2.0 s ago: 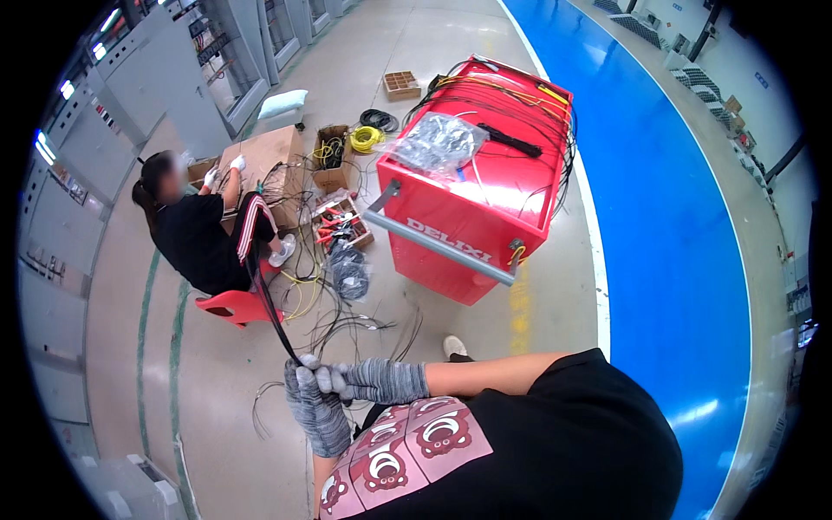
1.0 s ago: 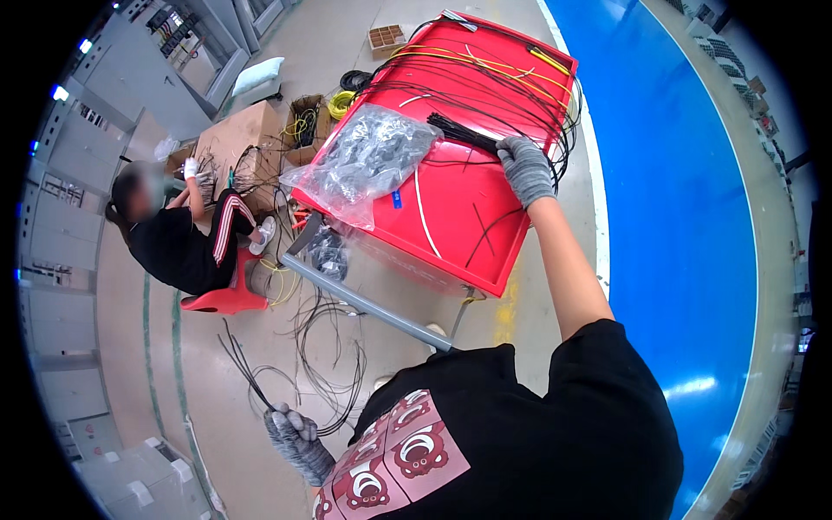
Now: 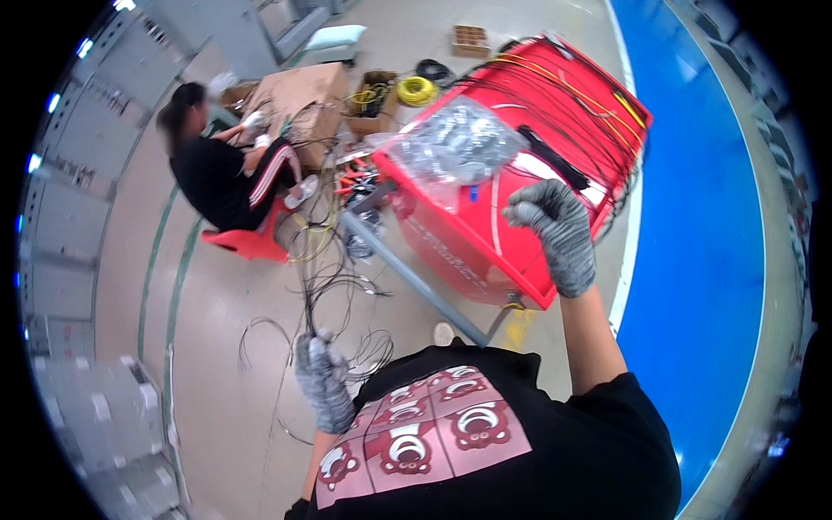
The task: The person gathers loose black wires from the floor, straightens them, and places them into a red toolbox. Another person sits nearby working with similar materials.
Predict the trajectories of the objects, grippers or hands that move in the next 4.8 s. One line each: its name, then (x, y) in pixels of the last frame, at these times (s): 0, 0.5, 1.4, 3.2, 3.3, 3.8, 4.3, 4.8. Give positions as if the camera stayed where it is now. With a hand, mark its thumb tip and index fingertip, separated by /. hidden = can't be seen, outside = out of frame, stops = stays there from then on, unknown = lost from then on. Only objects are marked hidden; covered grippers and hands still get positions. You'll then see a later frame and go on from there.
black wire bundle: (311, 328) (280, 347) (238, 388) (228, 397) (228, 397) (228, 397) (231, 392) (223, 396)
single black cable tie: (510, 208) (311, 374) (252, 395) (235, 405) (235, 406) (235, 406) (234, 399) (223, 417)
left hand: (314, 341)/(326, 337) (284, 363)/(288, 344) (237, 409)/(233, 384) (232, 409)/(226, 395) (233, 410)/(226, 394) (232, 411)/(227, 397) (245, 408)/(231, 393) (224, 410)/(229, 396)
right hand: (523, 205)/(526, 197) (302, 350)/(299, 331) (254, 392)/(256, 388) (243, 412)/(245, 409) (243, 412)/(245, 410) (241, 412)/(249, 408) (229, 405)/(231, 399) (237, 422)/(228, 420)

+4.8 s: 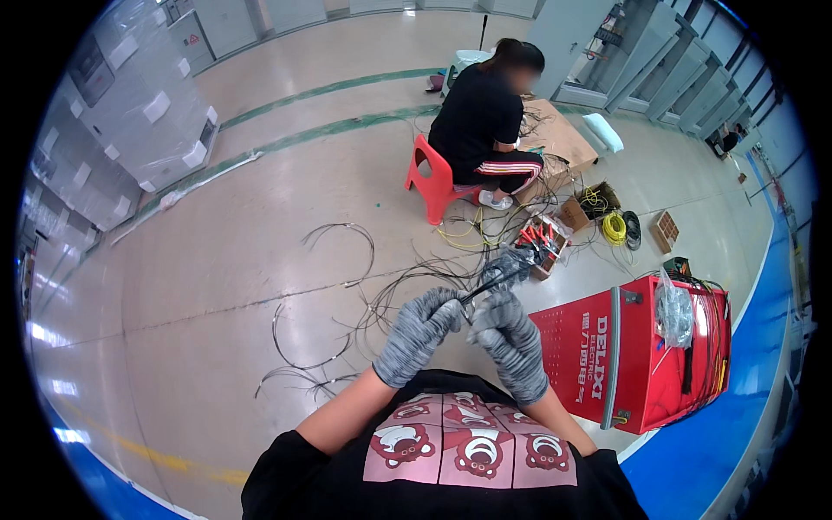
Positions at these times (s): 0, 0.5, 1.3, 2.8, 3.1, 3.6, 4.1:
black wire bundle: (468, 296) (457, 302) (391, 326) (168, 247) (169, 282) (173, 335) (231, 495)
single black cable tie: (467, 316) (464, 316) (441, 357) (196, 245) (177, 249) (165, 279) (181, 430)
left hand: (458, 308)/(464, 300) (464, 321)/(467, 315) (399, 351)/(393, 341) (174, 246)/(169, 245) (156, 252)/(154, 251) (148, 286)/(150, 286) (189, 475)/(181, 471)
right hand: (478, 335)/(480, 326) (478, 329)/(478, 322) (558, 384)/(546, 377) (271, 408)/(227, 378) (392, 326)/(375, 318) (444, 340)/(434, 338) (430, 344)/(424, 343)

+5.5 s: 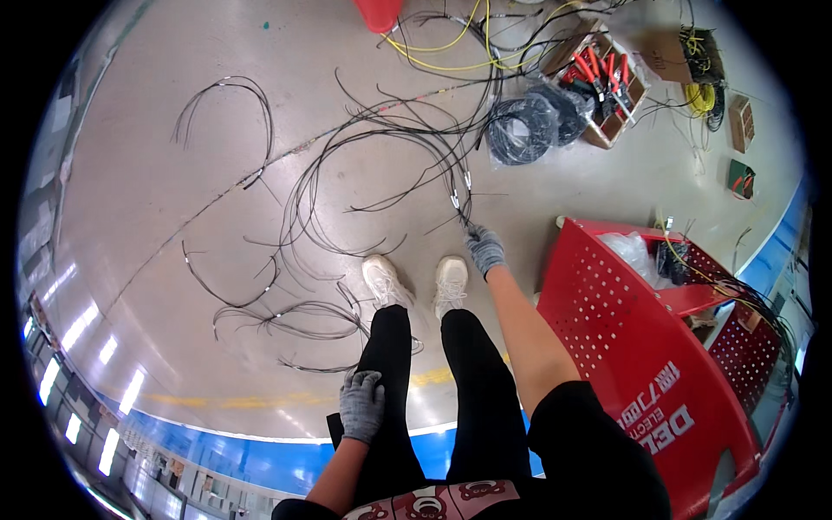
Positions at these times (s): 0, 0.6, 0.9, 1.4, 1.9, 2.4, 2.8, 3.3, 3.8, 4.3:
black wire bundle with white labels: (410, 130) (424, 148) (432, 153) (436, 219) outside outside outside outside outside outside
left hand: (381, 388)/(378, 375) (376, 386)/(374, 377) (378, 386)/(378, 377) (387, 381)/(386, 374) (395, 498)/(395, 470) outside outside outside outside outside
right hand: (468, 236)/(468, 231) (455, 202)/(468, 196) (454, 210)/(459, 206) (444, 274)/(444, 273) (386, 495)/(388, 483) outside outside outside outside outside

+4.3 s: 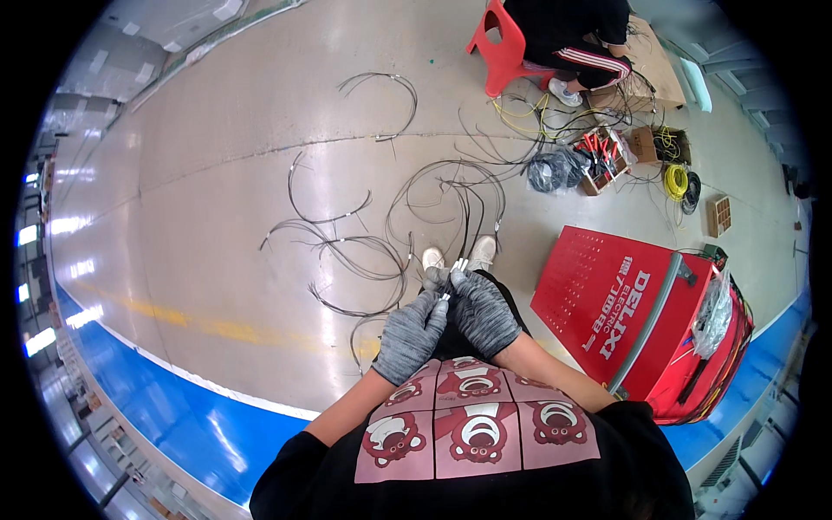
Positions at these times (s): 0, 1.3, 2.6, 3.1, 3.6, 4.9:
black wire bundle with white labels: (463, 253) (486, 219) (490, 152) (513, 195) (545, 256) (481, 307)
left hand: (442, 306)/(438, 293) (387, 310)/(379, 309) (453, 193)/(459, 169) (465, 223)/(470, 228) (509, 282)/(503, 284) (471, 340)/(473, 324)
right hand: (459, 272)/(443, 268) (486, 212)/(473, 222) (473, 167)/(451, 155) (505, 200)/(496, 195) (531, 268)/(524, 259) (491, 343)/(466, 324)

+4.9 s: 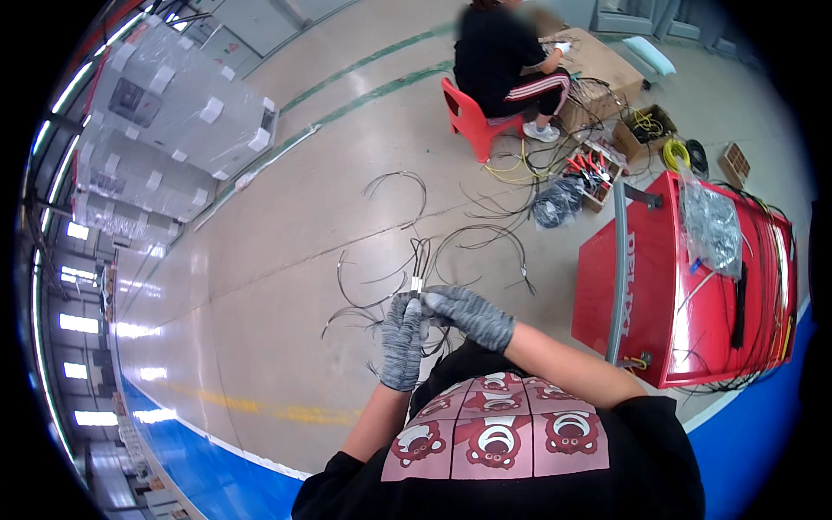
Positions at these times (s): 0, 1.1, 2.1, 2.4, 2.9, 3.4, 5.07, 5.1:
black wire bundle with white labels: (419, 276) (497, 251) (493, 236) (455, 250) (566, 310) (535, 296) (560, 293) (560, 295)
left hand: (416, 302)/(421, 294) (440, 361)/(439, 358) (432, 282)/(446, 270) (450, 271)/(467, 278) (531, 327)/(532, 331) (534, 305)/(527, 312) (559, 308)/(554, 314) (561, 307)/(555, 314)
right hand: (431, 300)/(418, 297) (493, 248)/(481, 246) (482, 250)/(463, 252) (449, 288)/(445, 272) (554, 321)/(547, 319) (728, 348)/(730, 347) (738, 306)/(739, 300) (738, 306)/(739, 300)

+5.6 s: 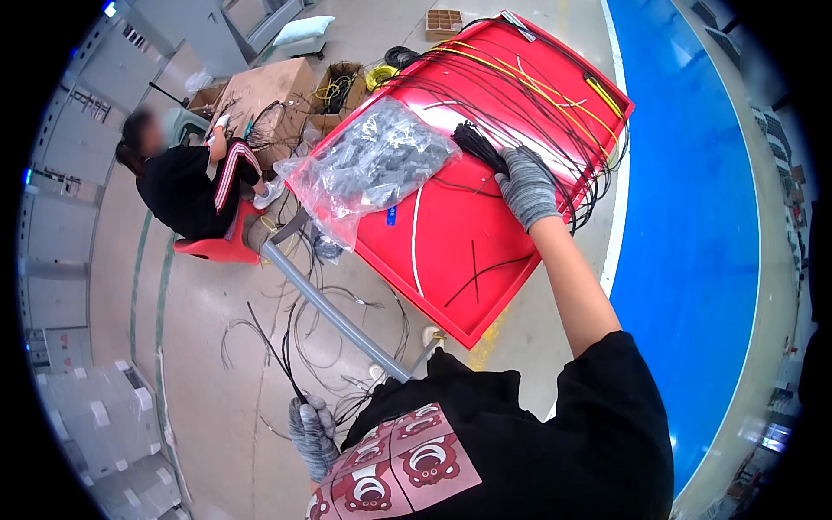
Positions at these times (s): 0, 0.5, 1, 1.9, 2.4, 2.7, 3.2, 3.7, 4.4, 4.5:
right hand: (503, 171)/(505, 151) (499, 175)/(496, 160) (484, 153)/(488, 144) (489, 152)/(490, 149) (479, 154)/(486, 148) (483, 150)/(489, 148) (486, 151)/(489, 146) (490, 165)/(496, 145) (489, 174)/(497, 162) (490, 171)/(499, 158)

